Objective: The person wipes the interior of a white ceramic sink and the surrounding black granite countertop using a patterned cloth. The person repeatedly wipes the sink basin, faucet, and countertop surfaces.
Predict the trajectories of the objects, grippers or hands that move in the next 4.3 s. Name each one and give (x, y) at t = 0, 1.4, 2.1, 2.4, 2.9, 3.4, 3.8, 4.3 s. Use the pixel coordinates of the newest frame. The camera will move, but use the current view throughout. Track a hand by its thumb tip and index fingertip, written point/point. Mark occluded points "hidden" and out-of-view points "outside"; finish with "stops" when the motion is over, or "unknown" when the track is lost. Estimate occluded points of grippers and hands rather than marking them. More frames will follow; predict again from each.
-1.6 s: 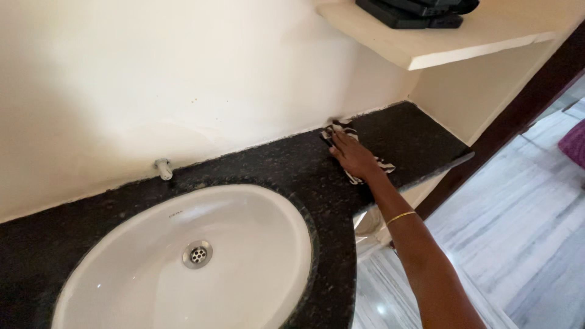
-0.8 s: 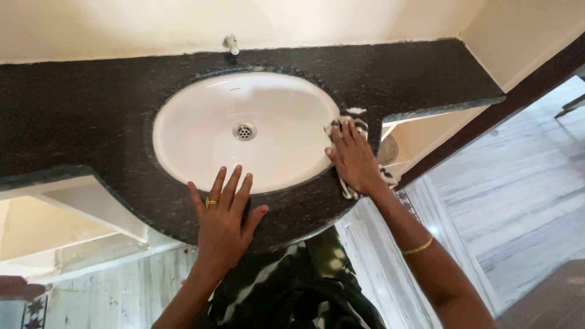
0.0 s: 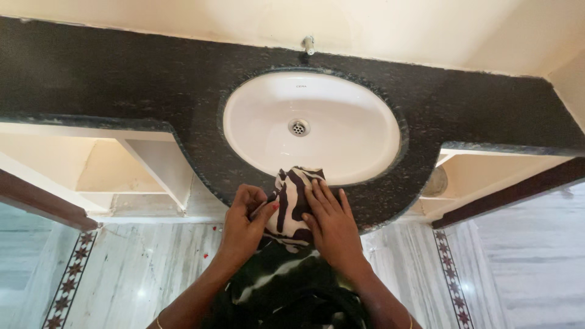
zebra-patterned cloth: (294, 207) (213, 117) (274, 183) (252, 172) (199, 128) (200, 113) (222, 89) (261, 71)
left hand: (274, 204)/(264, 200) (177, 106)/(186, 88) (281, 193)/(290, 169) (265, 187)/(273, 164) (212, 115)/(207, 86) (222, 123)/(232, 105) (243, 96)/(252, 76) (279, 79)/(289, 61)
right hand: (304, 215)/(307, 186) (338, 177)/(341, 166) (338, 175)/(341, 164) (337, 176)/(340, 166) (337, 176)/(339, 166) stops

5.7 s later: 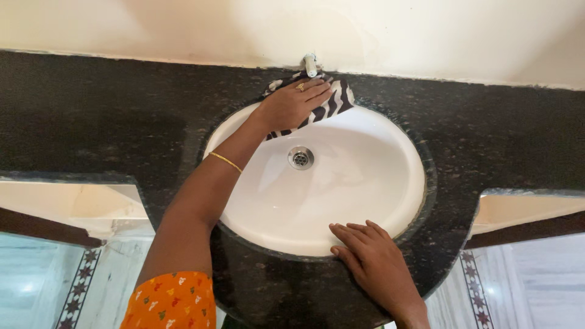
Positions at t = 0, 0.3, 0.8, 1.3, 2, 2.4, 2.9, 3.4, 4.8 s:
zebra-patterned cloth: (311, 103) (308, 99) (304, 97) (304, 97) (270, 97) (227, 107) (185, 165) (233, 251) (439, 161)
left hand: (311, 107)/(332, 89) (317, 109)/(331, 86) (317, 111)/(325, 81) (316, 116)/(325, 81) (289, 98)/(292, 74) (245, 106)/(240, 79) (206, 162)/(202, 130) (253, 259)/(264, 223) (482, 145)/(466, 110)
right hand: (334, 248)/(332, 225) (334, 248)/(332, 225) (337, 251)/(334, 228) (337, 250)/(335, 228) (338, 238)/(338, 222) (339, 243)/(340, 224) (338, 244)/(345, 206) (415, 208)/(427, 174) (490, 147)/(516, 134)

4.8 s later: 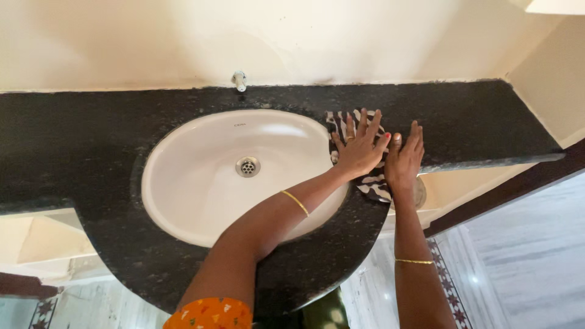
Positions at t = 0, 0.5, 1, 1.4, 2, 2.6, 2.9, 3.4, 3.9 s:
zebra-patterned cloth: (360, 151) (365, 141) (353, 179) (331, 138) (236, 126) (177, 159) (183, 205) (263, 229) (212, 195)
left hand: (387, 132)/(374, 106) (161, 133)/(130, 105) (145, 165)/(129, 142) (152, 162)/(139, 142) (151, 160)/(140, 138) (150, 162)/(124, 131) (146, 161)/(125, 132) (150, 162)/(134, 134) (153, 166)/(138, 138)
right hand: (397, 134)/(416, 121) (362, 128)/(373, 105) (343, 191)/(335, 175) (322, 154)/(311, 134) (240, 146)/(218, 134) (169, 191)/(161, 158) (173, 211)/(173, 192) (251, 234)/(245, 230) (195, 214)/(188, 193)

